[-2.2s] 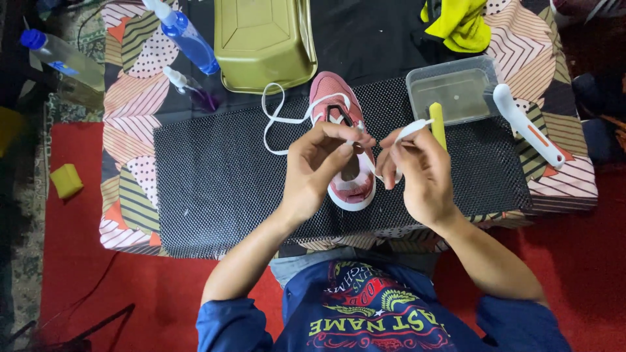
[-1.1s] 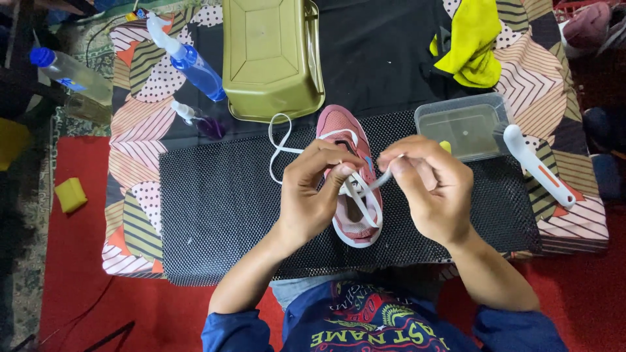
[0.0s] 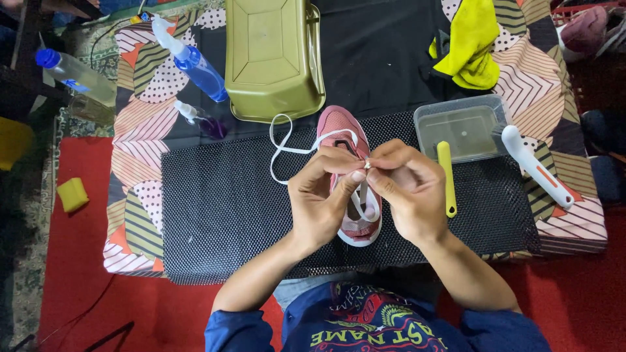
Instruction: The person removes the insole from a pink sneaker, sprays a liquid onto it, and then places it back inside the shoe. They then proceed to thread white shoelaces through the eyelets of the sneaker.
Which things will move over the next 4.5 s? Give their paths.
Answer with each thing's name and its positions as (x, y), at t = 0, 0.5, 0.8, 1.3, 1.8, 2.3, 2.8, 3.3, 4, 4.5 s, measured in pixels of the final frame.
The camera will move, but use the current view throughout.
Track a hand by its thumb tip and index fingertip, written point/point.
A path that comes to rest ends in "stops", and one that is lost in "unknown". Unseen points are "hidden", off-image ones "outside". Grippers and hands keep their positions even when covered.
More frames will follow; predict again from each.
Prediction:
white shoelace: (358, 181) (356, 186) (357, 188) (354, 185) (371, 193) (351, 181) (339, 175) (318, 216) (327, 218) (332, 175)
left hand: (364, 173)/(362, 168) (358, 176)/(361, 177) (355, 176)/(356, 175) (350, 191)/(354, 150) (372, 215)/(386, 169) (355, 180)/(364, 165) (347, 193)/(361, 216) outside (248, 289)/(268, 288) (330, 203)/(337, 199)
right hand: (368, 173)/(374, 168) (364, 181)/(369, 167) (362, 182)/(361, 166) (392, 173)/(387, 173) (404, 168)/(404, 165) (352, 164)/(351, 163) (334, 113)/(322, 108) (332, 113)/(320, 118) (332, 114)/(323, 111) (331, 118)/(321, 119)

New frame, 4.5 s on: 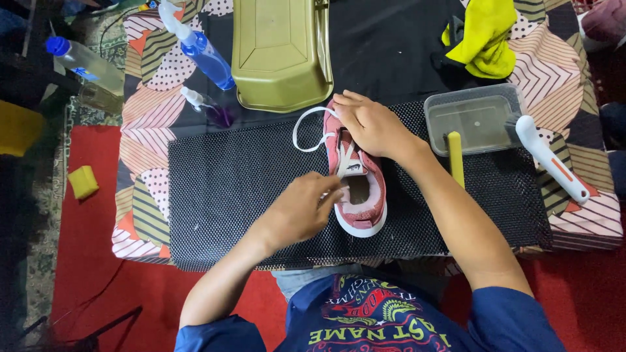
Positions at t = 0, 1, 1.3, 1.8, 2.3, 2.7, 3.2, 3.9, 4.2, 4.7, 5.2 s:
white shoelace: (340, 166) (347, 198) (346, 220) (338, 210) (335, 183) (344, 177) (363, 160) (346, 166) stops
pink sneaker: (354, 166) (353, 164) (355, 168) (355, 167) (354, 160) (351, 155) (351, 155) (344, 151) (349, 159) stops
black mesh mat: (356, 186) (356, 186) (356, 186) (356, 186) (356, 186) (356, 186) (356, 186) (355, 184) (345, 186) (338, 191) (324, 188)
left hand: (338, 194)/(345, 191) (335, 250)/(322, 264) (319, 299)/(324, 310) (310, 239)/(310, 256) (311, 194)/(311, 213) (332, 176)/(337, 191) (369, 173)/(374, 148) (268, 152)/(273, 129) (259, 146)/(256, 123) (258, 145)/(240, 126) (210, 143)/(201, 133)
right hand: (340, 108)/(331, 109) (345, 100)/(331, 109) (345, 105)/(330, 110) (346, 110)/(347, 85) (347, 102)/(352, 85) (359, 94)/(353, 84) (382, 123)/(356, 115) (320, 183)/(320, 150) (305, 192)/(303, 157) (243, 153)/(251, 138) (197, 114)/(202, 94)

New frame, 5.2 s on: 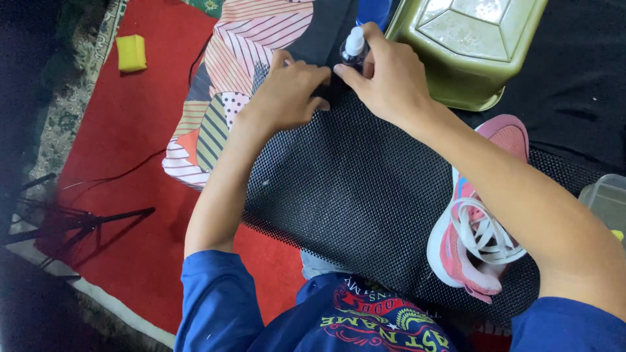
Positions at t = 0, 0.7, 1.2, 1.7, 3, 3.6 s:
small purple spray bottle: (353, 54) (353, 26) (347, 29) (350, 36) stops
black mesh mat: (421, 210) (415, 204) (434, 202) (452, 217) (449, 211) (444, 207)
olive green plastic basket: (466, 43) (466, 43) (466, 43) (466, 43) (471, 25) (474, 24)
left hand: (329, 107)/(325, 89) (328, 74)/(313, 63) (325, 79)/(319, 58) (421, 128)/(431, 107) (424, 120)/(432, 110) (420, 112)/(412, 86)
right hand: (339, 68)/(359, 46) (339, 42)/(364, 24) (343, 49)/(367, 16) (550, 147)/(540, 138) (463, 98)/(467, 109) (468, 98)/(473, 98)

